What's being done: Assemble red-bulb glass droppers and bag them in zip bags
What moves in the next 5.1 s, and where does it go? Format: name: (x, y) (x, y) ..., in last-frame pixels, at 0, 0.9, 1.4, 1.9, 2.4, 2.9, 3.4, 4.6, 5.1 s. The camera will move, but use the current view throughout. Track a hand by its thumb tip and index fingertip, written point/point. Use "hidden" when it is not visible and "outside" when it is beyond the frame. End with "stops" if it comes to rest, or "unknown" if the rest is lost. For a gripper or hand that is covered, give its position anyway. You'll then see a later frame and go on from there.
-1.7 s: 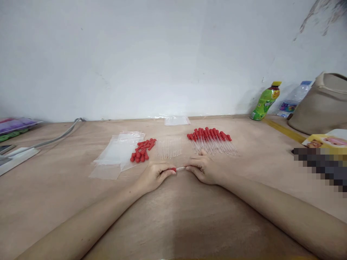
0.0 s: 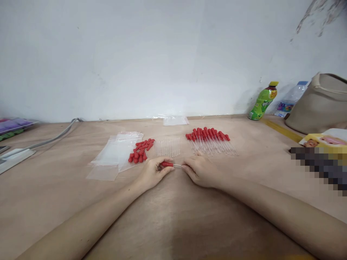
glass dropper tube: hidden hidden hidden hidden (186, 151) (187, 153) (179, 159) (181, 163) (180, 166)
left hand: (173, 167)/(173, 160) (171, 167)/(171, 165) (171, 167)/(172, 165) (171, 167)/(172, 166) (144, 150)/(139, 153) (170, 166)/(168, 166) (171, 161)/(172, 160) (174, 168)/(174, 165) (174, 169)/(176, 169)
right hand: (184, 167)/(187, 172) (193, 139)/(198, 144) (184, 141)/(189, 146) (178, 143)/(181, 145) (191, 153)/(190, 154) (192, 155)/(191, 155) (187, 164)/(185, 163) (189, 164)/(188, 165) (185, 165)/(184, 168)

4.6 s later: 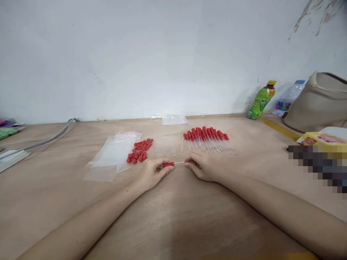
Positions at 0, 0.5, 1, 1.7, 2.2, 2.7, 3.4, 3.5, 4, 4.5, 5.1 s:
red rubber bulb: (169, 165) (169, 167) (172, 164) (194, 138) hidden hidden hidden hidden hidden hidden hidden
red rubber bulb: hidden hidden hidden hidden hidden hidden (145, 135) (141, 131) (162, 163) (167, 162) (168, 169)
glass dropper tube: hidden hidden hidden hidden hidden (181, 151) (182, 157) (182, 157) (179, 162) (178, 162) (179, 168)
left hand: (173, 168)/(173, 166) (173, 170)/(175, 169) (172, 168)/(171, 159) (171, 167)/(171, 162) (170, 167)/(171, 162) (154, 142)/(152, 145) (151, 134)/(150, 135) (148, 131)/(146, 131) (169, 162)/(165, 163) (168, 163)/(167, 160) (172, 171)/(173, 172)
right hand: (188, 163)/(187, 165) (184, 165)/(183, 168) (186, 162)/(187, 165) (191, 138)/(195, 142) (181, 145)/(182, 145) (187, 154)/(189, 155) (189, 159)/(189, 161) (189, 159)/(187, 159) (187, 164)/(184, 164) (186, 164)/(182, 164) (186, 167)/(182, 169)

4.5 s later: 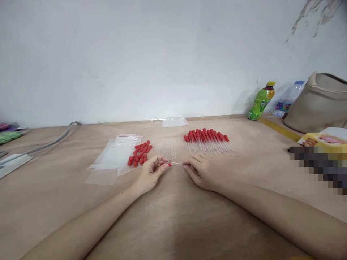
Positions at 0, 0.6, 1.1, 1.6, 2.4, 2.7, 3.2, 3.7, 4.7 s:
red rubber bulb: (168, 165) (169, 172) (167, 168) (168, 172) (187, 132) hidden hidden hidden hidden
glass dropper tube: (178, 164) (179, 170) (179, 167) (179, 171) (193, 141) hidden hidden hidden hidden
left hand: (169, 165)/(168, 162) (173, 174)/(174, 174) (172, 171)/(173, 168) (174, 174)/(175, 173) (171, 171)/(172, 163) (172, 171)/(172, 167) (172, 171)/(173, 168) (170, 168)/(170, 168) unknown
right hand: (186, 167)/(183, 166) (187, 170)/(183, 171) (186, 167)/(185, 167) (183, 169)/(185, 174) (193, 142)/(195, 148) (191, 140)/(194, 145) (182, 144)/(185, 146) (176, 147)/(179, 148) (190, 159)/(185, 158)

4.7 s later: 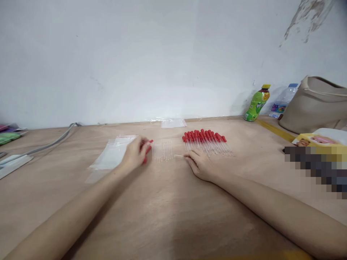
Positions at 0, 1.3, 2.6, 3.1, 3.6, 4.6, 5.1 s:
red rubber bulb: hidden (169, 170) (167, 168) (167, 170) (166, 168) (181, 139) (181, 139)
glass dropper tube: (181, 156) (179, 168) (179, 167) (178, 168) (176, 169) hidden hidden
right hand: (188, 159)/(184, 158) (186, 167)/(182, 168) (186, 167)/(185, 167) (183, 167)/(187, 173) (181, 170)/(185, 175) (183, 147)/(184, 148) (174, 145)/(179, 149)

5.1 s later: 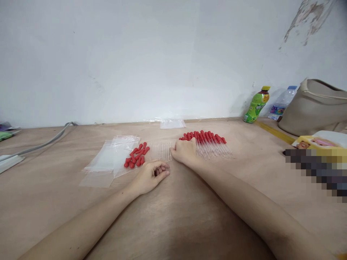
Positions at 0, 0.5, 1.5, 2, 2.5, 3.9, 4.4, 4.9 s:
red rubber bulb: hidden hidden (166, 165) (166, 168) (167, 170) (167, 173) (167, 173) (182, 134)
glass dropper tube: hidden hidden (179, 163) (178, 166) (177, 170) (178, 173) (178, 172) (186, 143)
right hand: (173, 147)/(178, 150) (176, 149)/(178, 150) (187, 165)/(185, 166) (185, 168)/(183, 169) (184, 173)/(183, 174) (183, 172)/(184, 177) (183, 173)/(185, 178) (187, 142)/(189, 149)

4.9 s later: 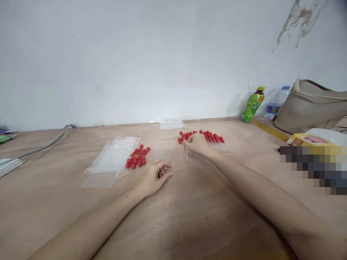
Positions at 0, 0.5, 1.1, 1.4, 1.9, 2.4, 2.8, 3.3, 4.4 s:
glass dropper tube: hidden hidden hidden hidden hidden (186, 149) (183, 157) (178, 162) (180, 165)
clear zip bag with red bulbs on top: (135, 159) (135, 159) (141, 155) (149, 154) (150, 154) (145, 156) stops
left hand: (171, 173)/(172, 168) (171, 173)/(172, 170) (149, 151)/(146, 148) (157, 148)/(155, 147) (152, 146)/(150, 145) (163, 144)/(159, 145) (165, 158)/(166, 154) (170, 163)/(163, 163) (173, 171)/(174, 168)
right hand: (186, 142)/(189, 149) (182, 143)/(185, 145) (169, 149)/(172, 150) (173, 149)/(176, 150) (182, 146)/(184, 146) (191, 155)/(187, 152) (189, 160)/(186, 160) (187, 166)/(183, 165) (188, 167)/(182, 165)

